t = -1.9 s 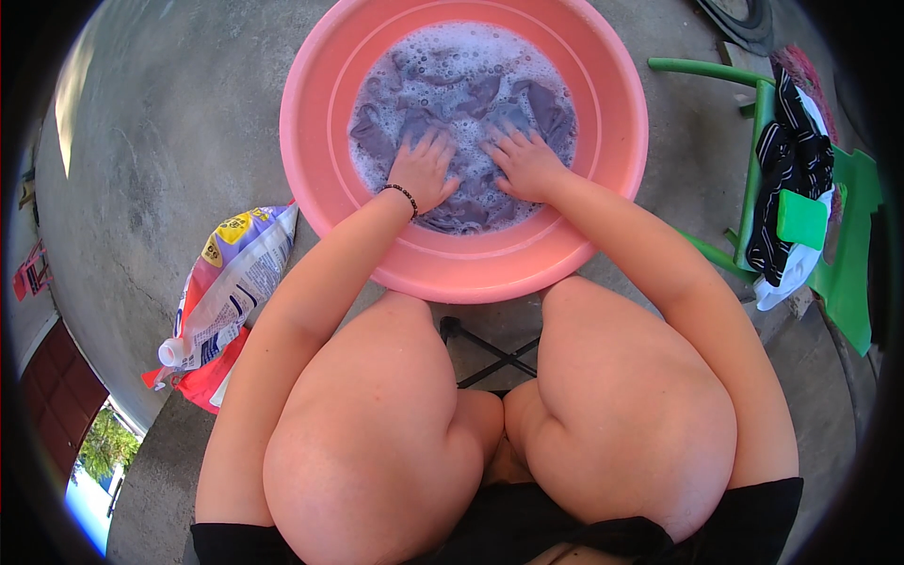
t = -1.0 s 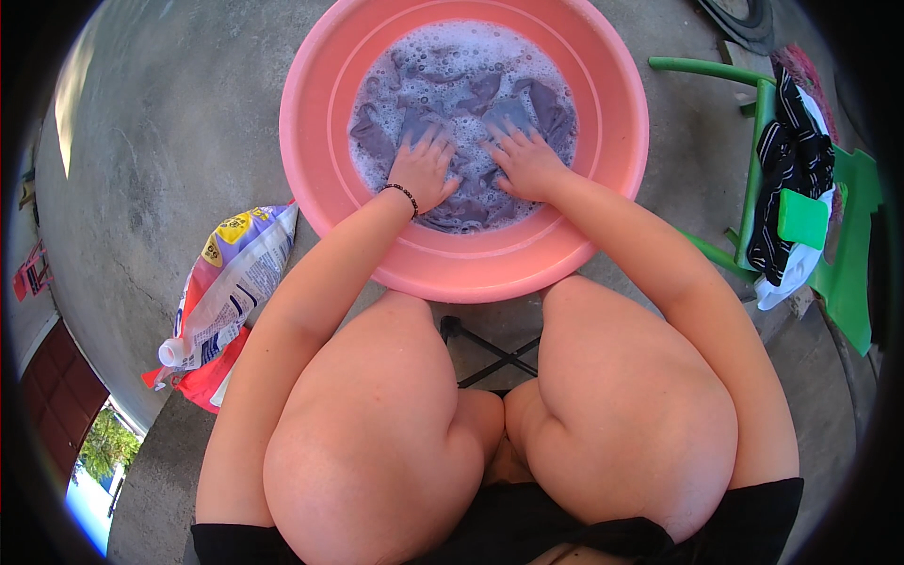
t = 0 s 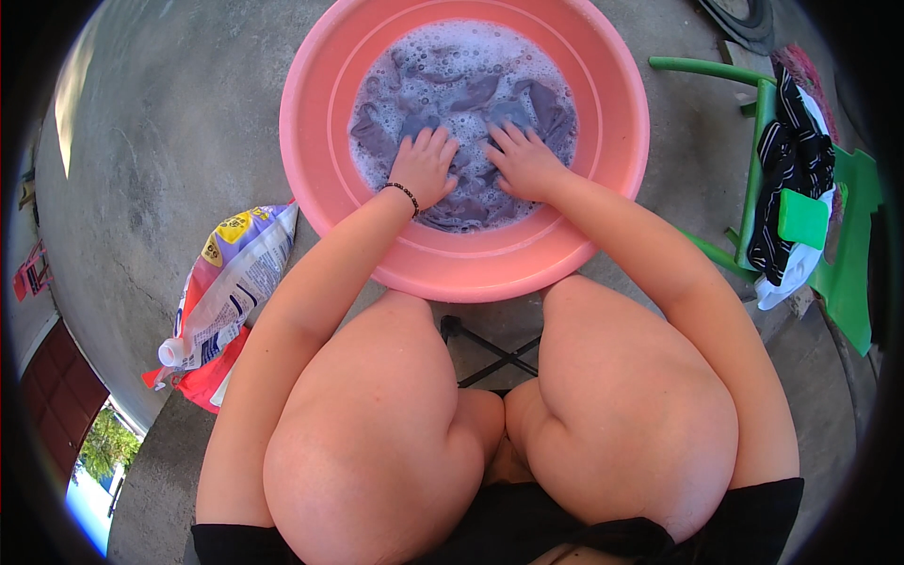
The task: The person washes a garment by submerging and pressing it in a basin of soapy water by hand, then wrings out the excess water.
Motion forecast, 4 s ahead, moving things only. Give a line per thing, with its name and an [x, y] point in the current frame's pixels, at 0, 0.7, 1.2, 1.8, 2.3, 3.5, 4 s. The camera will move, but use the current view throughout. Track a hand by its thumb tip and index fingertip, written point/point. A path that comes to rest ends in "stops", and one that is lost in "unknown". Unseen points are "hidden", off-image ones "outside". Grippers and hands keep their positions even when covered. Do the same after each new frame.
gray garment: [466, 145] [465, 167] [467, 177] [468, 155] [468, 152] [509, 123] [516, 111]
left hand: [454, 178]/[451, 144] [470, 211]/[447, 211] [482, 211]/[463, 216] [435, 111]/[441, 131] [446, 114]/[435, 110] [507, 156]/[480, 57] [542, 176]/[539, 157]
right hand: [502, 180]/[484, 143] [483, 202]/[500, 193] [484, 210]/[498, 212] [493, 124]/[492, 112] [499, 104]/[501, 95] [511, 71]/[496, 99] [484, 55]/[472, 45]

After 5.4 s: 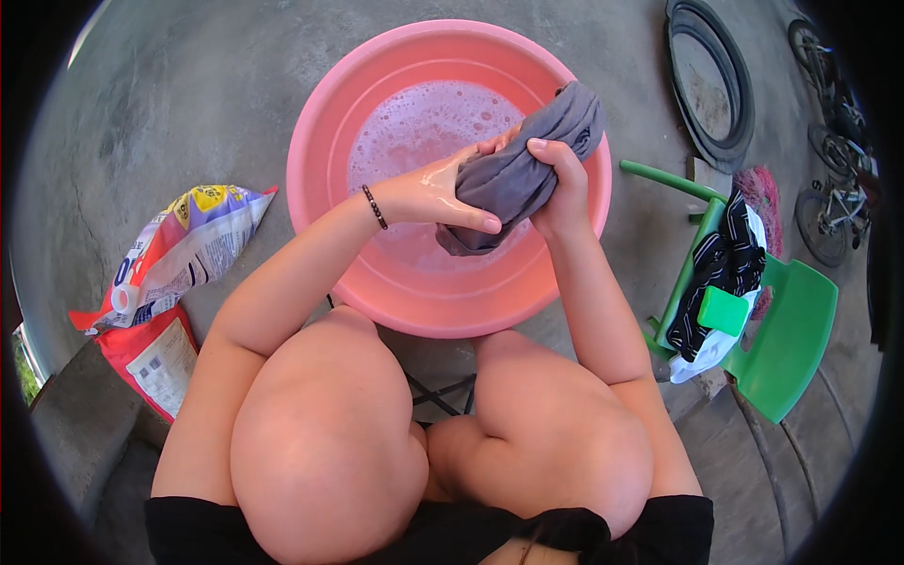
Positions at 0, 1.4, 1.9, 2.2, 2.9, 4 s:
gray garment: [517, 172] [497, 153] [476, 167] [486, 164] [462, 173] [501, 205]
left hand: [497, 227]/[501, 148] [464, 155]/[491, 170] [467, 157]/[491, 177] [453, 145]/[485, 156] [489, 276]/[504, 272] [473, 318]/[470, 305]
right hand: [527, 149]/[508, 134] [444, 199]/[452, 178] [421, 219]/[427, 191] [432, 203]/[433, 179] [435, 155]/[434, 162] [524, 140]/[513, 141]

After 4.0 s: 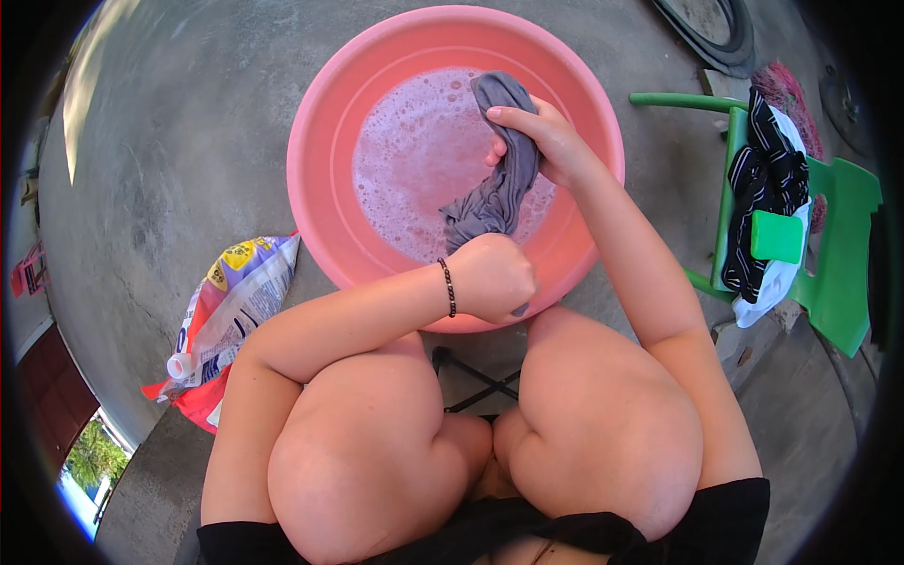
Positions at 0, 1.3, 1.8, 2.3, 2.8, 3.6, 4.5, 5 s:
gray garment: [503, 184] [454, 168] [392, 190] [452, 181] [461, 157] [456, 144] [462, 200] [456, 206]
left hand: [511, 304]/[505, 291] [356, 114]/[398, 130] [312, 110]/[344, 130] [384, 130]/[396, 127] [418, 160]/[439, 169] [441, 173]/[430, 131] [466, 243]/[440, 222] [418, 166]/[421, 178]
right hand: [498, 111]/[492, 114] [524, 105]/[538, 143] [450, 213]/[436, 170] [466, 141]/[452, 157] [503, 122]/[473, 121] [489, 168]/[483, 128] [490, 242]/[483, 215] [502, 170]/[498, 154]

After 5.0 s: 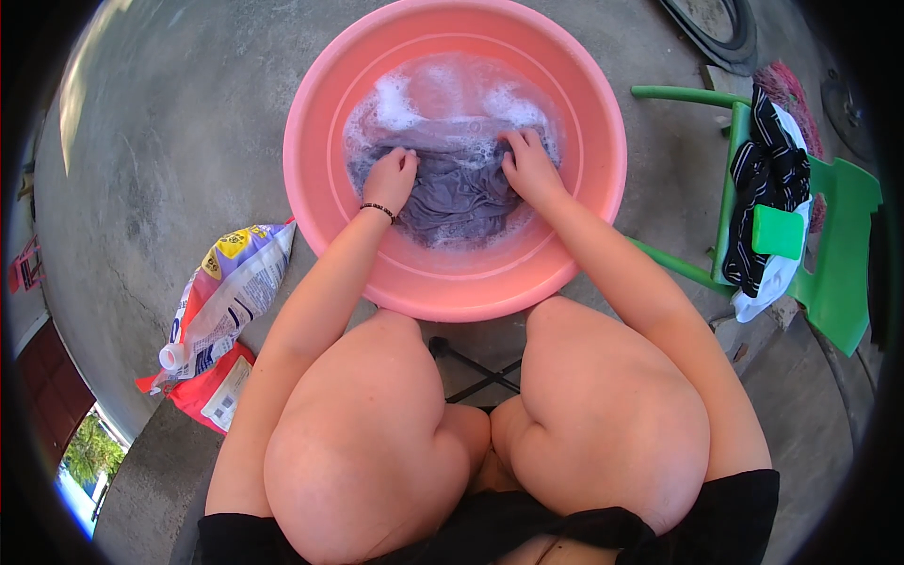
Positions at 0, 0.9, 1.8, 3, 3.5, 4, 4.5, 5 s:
gray garment: [455, 194] [462, 207] [458, 93] [440, 172] [446, 145] [438, 160] [452, 140] [437, 179]
left hand: [416, 153]/[419, 165] [435, 199]/[416, 192] [372, 87]/[366, 88] [354, 156]/[349, 145] [305, 125]/[323, 121] [338, 133]/[338, 128] [422, 147]/[432, 137] [434, 202]/[463, 205]
right hand: [502, 158]/[498, 142] [490, 192]/[503, 177] [560, 57]/[538, 39] [535, 155]/[536, 142] [547, 104]/[543, 98] [518, 142]/[515, 141] [487, 105]/[470, 101] [467, 186]/[446, 142]

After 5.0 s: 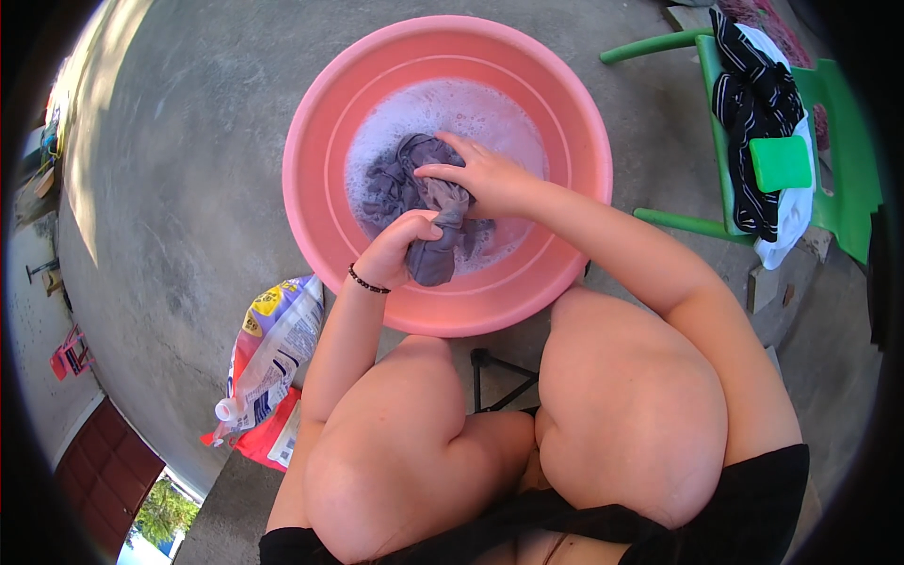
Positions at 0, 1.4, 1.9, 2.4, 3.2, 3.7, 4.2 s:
gray garment: [431, 205] [454, 171] [453, 174] [406, 175] [344, 383] [323, 363] [399, 289]
left hand: [429, 229]/[458, 225] [403, 171]/[383, 141] [413, 203]/[407, 187] [360, 219]/[332, 209] unknown
right hand: [466, 202]/[432, 168] [475, 171]/[462, 119] [496, 210]/[473, 152] [433, 213]/[427, 119] [437, 349]/[427, 192] [467, 198]/[428, 171] [476, 391]/[382, 295]

